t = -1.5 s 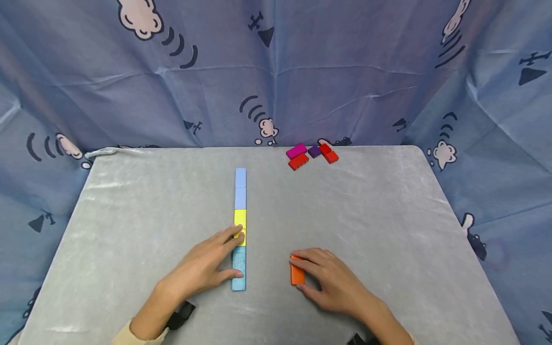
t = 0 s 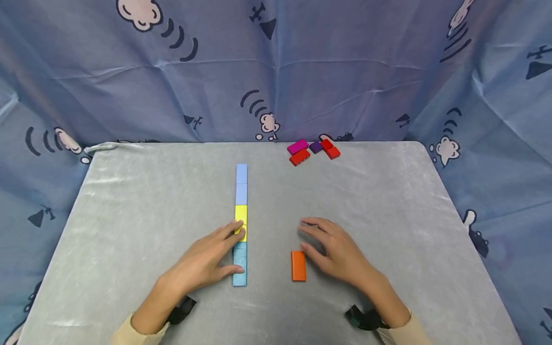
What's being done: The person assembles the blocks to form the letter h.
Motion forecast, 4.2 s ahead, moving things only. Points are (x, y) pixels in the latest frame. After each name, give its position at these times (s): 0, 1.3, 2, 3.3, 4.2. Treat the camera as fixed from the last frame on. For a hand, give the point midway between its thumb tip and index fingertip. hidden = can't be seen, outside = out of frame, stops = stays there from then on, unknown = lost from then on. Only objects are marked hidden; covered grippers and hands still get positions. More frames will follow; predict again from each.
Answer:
long red block: (299, 157) (299, 157) (299, 156) (299, 155) (301, 180)
right hand: (309, 237) (310, 178) (307, 158) (305, 154) (307, 180)

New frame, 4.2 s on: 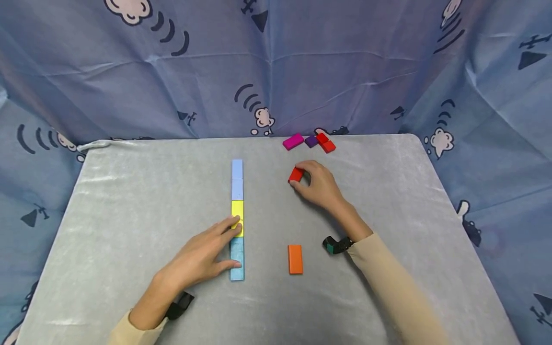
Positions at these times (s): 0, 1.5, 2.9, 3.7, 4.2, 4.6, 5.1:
long red block: (297, 174) (294, 227) (293, 232) stops
right hand: (302, 175) (300, 229) (299, 235) (299, 253) stops

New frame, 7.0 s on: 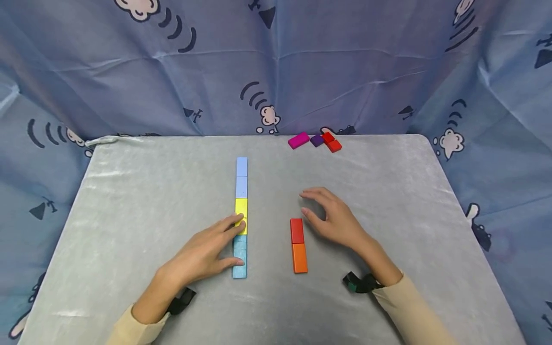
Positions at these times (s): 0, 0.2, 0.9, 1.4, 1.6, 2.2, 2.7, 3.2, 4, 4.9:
small red block: (334, 146) (334, 146) (334, 146) (334, 146) (334, 146) (334, 146) (333, 149) (330, 152) (326, 157) (303, 188)
right hand: (311, 204) (308, 196) (314, 178) (328, 158) (334, 153) (339, 148) (340, 149) (339, 151) (335, 156) (313, 188)

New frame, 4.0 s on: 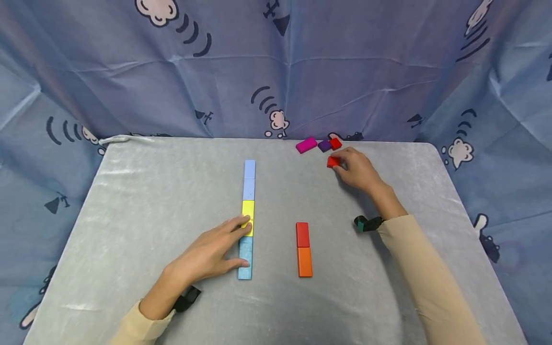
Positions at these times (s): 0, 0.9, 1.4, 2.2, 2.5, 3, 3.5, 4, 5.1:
small red block: (334, 162) (311, 192) (304, 207) (301, 214) stops
right hand: (342, 162) (320, 192) (312, 208) (309, 215) (310, 216) (310, 215) (308, 215) (308, 215) (308, 231)

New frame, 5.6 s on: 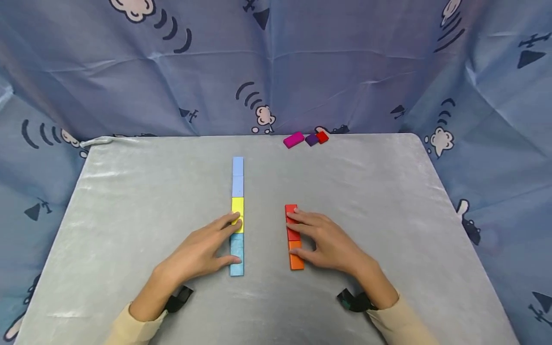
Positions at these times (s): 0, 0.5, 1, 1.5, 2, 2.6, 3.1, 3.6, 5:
left hand: (252, 240) (250, 240) (250, 240) (249, 241) (251, 238) (264, 200) (286, 179) (299, 157) (304, 142)

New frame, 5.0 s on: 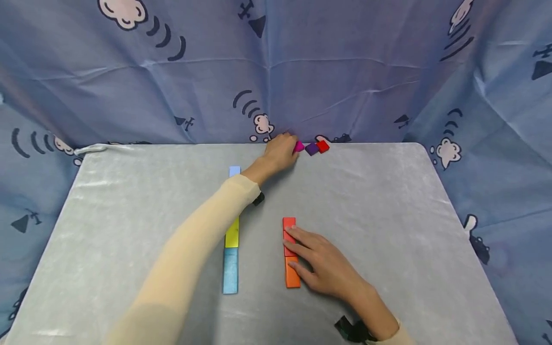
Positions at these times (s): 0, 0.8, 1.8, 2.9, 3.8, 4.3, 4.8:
magenta block: (296, 147) (286, 159) (258, 200) (256, 205) stops
left hand: (304, 151) (295, 162) (270, 199) (269, 204) (268, 206) (267, 206) (270, 201)

